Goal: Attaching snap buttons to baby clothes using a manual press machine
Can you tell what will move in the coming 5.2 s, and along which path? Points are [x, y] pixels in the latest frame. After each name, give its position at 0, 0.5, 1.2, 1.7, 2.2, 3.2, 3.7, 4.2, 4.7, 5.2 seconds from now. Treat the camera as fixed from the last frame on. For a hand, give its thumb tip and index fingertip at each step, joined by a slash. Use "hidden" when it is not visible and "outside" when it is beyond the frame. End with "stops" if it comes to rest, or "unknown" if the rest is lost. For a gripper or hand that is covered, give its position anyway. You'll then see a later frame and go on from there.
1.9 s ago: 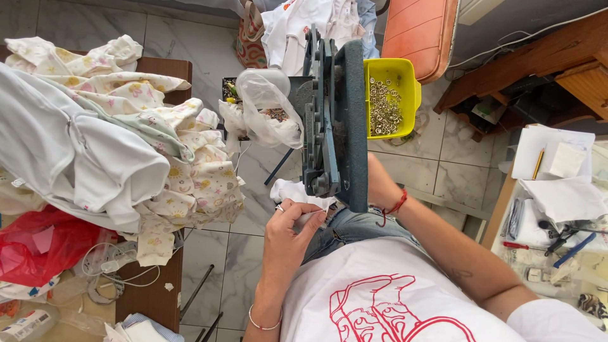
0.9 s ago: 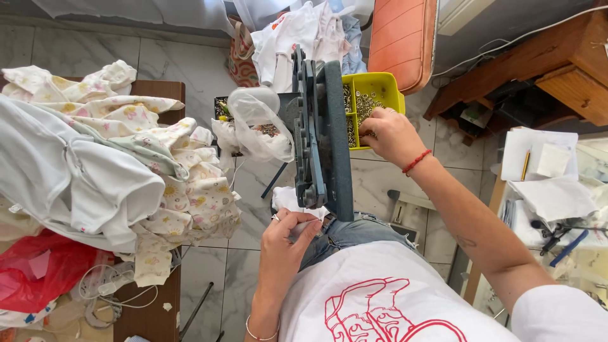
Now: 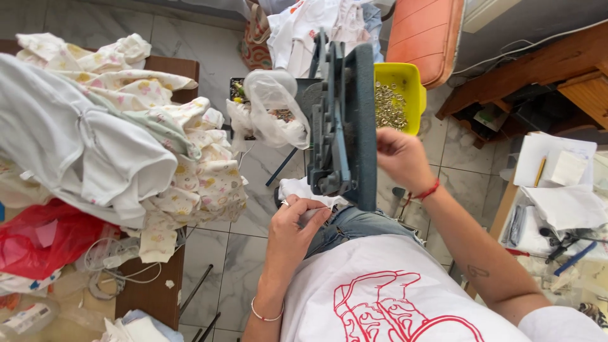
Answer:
white wrap-front baby top with snaps: [304, 194] [300, 201] [290, 212] [194, 295] outside [53, 177] [75, 171] [62, 172] [52, 169] [35, 152]
left hand: [328, 212]/[324, 211] [319, 217]/[318, 217] [310, 234]/[307, 234] [167, 293]/[173, 282] outside outside [14, 164]/[11, 167] outside outside [34, 216]/[3, 206]
right hand: [359, 151]/[361, 144] [338, 187]/[339, 176] [316, 247]/[308, 225] outside unknown

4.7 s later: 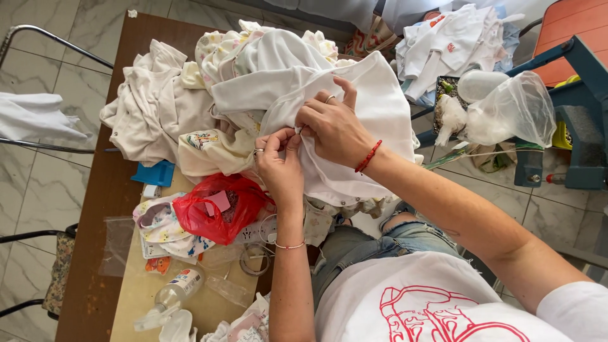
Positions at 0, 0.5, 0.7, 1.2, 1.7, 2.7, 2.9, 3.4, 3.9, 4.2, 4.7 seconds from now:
white wrap-front baby top with snaps: [344, 138] [347, 120] [345, 123] [338, 123] [352, 125] [356, 115] [347, 126] [337, 124] [339, 130] [344, 126] [345, 129]
left hand: [299, 133]/[294, 133] [352, 176]/[338, 163] [356, 189]/[363, 191] [374, 183]/[385, 174] [405, 196]/[415, 193] [346, 120]/[353, 108] [279, 134]/[263, 125] [285, 155]/[275, 155] [310, 121]/[298, 129] [292, 96]/[284, 104] [312, 142]/[298, 150]
right hand: [290, 129]/[302, 125] [383, 88]/[372, 70] [402, 103]/[391, 58] [384, 95]/[382, 67] [428, 46]/[443, 58] [415, 46]/[433, 42] [400, 77]/[404, 66] [359, 128]/[342, 129] [364, 139]/[366, 110] [401, 109]/[402, 92] [405, 113]/[401, 109]

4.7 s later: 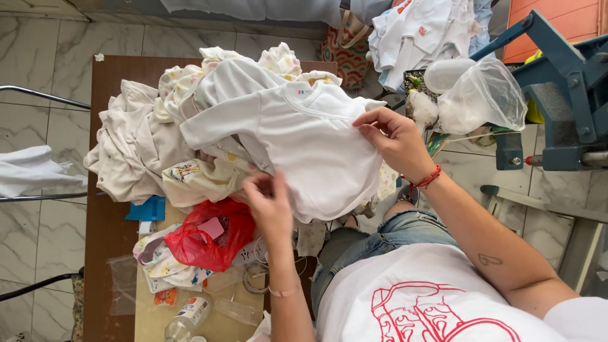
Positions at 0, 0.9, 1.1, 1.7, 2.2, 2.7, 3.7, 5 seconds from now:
white wrap-front baby top with snaps: [312, 144] [315, 134] [313, 135] [312, 135] [312, 134] [311, 134] [318, 142] [450, 181]
pale white long-sleeved baby garment: [231, 81] [231, 81] [231, 81] [231, 81] [231, 81] [231, 81] [231, 81] [383, 134]
left hand: [277, 167]/[266, 175] [355, 142]/[352, 133] [370, 140]/[358, 122] [381, 137]/[359, 123] [387, 133]/[361, 119] [376, 132]/[372, 115] [288, 84]/[277, 75] [502, 243]/[500, 235]
right hand: [362, 124]/[358, 121] [386, 120]/[377, 115] [379, 126]/[371, 123] [374, 122]/[368, 119] [373, 123]/[373, 116] [373, 118]/[373, 117] [368, 121]/[363, 123] [527, 249]/[520, 235]

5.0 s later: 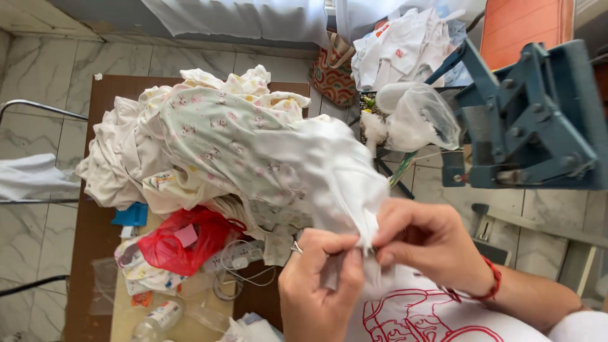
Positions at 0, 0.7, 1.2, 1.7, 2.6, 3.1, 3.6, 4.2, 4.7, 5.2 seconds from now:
white wrap-front baby top with snaps: [347, 195] [298, 261] [231, 182] [552, 282] [474, 200] [472, 203] [439, 174] [434, 184] [434, 194] [322, 310]
pale white long-sleeved baby garment: [299, 152] [212, 104] [253, 137] stops
left hand: [354, 248]/[355, 241] [235, 257]/[237, 247] [221, 182]/[219, 175] outside [474, 192]/[471, 192] [467, 183]/[464, 184] [463, 179]/[458, 185] [459, 181]/[457, 183] [473, 229]/[470, 224] outside
right hand: [381, 255]/[378, 242] [291, 257]/[281, 235] [307, 185]/[296, 161] outside [479, 188]/[476, 180] [469, 177]/[469, 171] [473, 176]/[475, 170] [466, 172]/[469, 168] [469, 230]/[472, 216] [393, 229]/[381, 223]

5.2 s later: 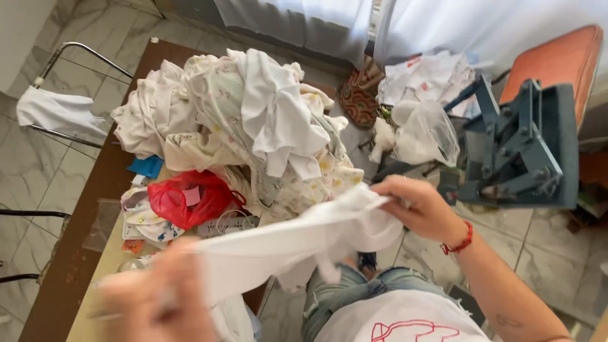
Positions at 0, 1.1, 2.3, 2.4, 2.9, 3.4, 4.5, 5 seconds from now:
white wrap-front baby top with snaps: [304, 242] [262, 118] [254, 127] [254, 129] [257, 130] [260, 128] [256, 139] [263, 130]
left hand: [198, 255]/[185, 254] [240, 174]/[231, 156] [215, 138]/[211, 140] [219, 142]/[212, 143] [279, 189]/[265, 182] [266, 181]/[268, 177] [228, 186]/[229, 182] [250, 183]/[248, 178]
right hand: [381, 205]/[373, 198] [284, 178]/[280, 172] [284, 149]/[289, 145] [283, 150]/[287, 149] [281, 160]/[295, 155] [290, 166]/[293, 159] [240, 195]/[241, 190] [252, 181]/[251, 178]

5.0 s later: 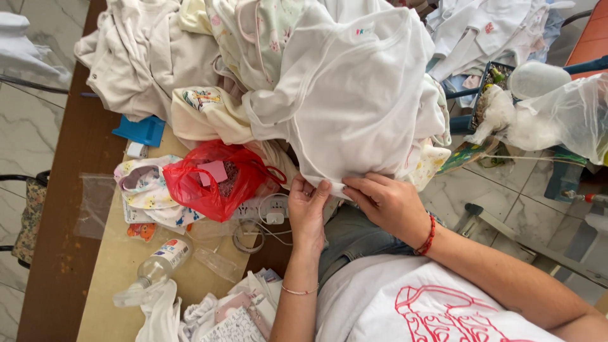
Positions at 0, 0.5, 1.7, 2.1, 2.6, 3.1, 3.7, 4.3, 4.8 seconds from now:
white wrap-front baby top with snaps: [351, 105] [350, 103] [350, 104] [349, 108] [462, 198] [576, 289] outside outside outside
left hand: [327, 180]/[313, 167] [329, 167]/[299, 158] [331, 173]/[313, 161] [326, 175]/[305, 160] unknown
right hand: [348, 188]/[345, 183] [348, 182]/[345, 182] [358, 180]/[353, 172] [392, 201]/[383, 197] outside outside outside outside outside

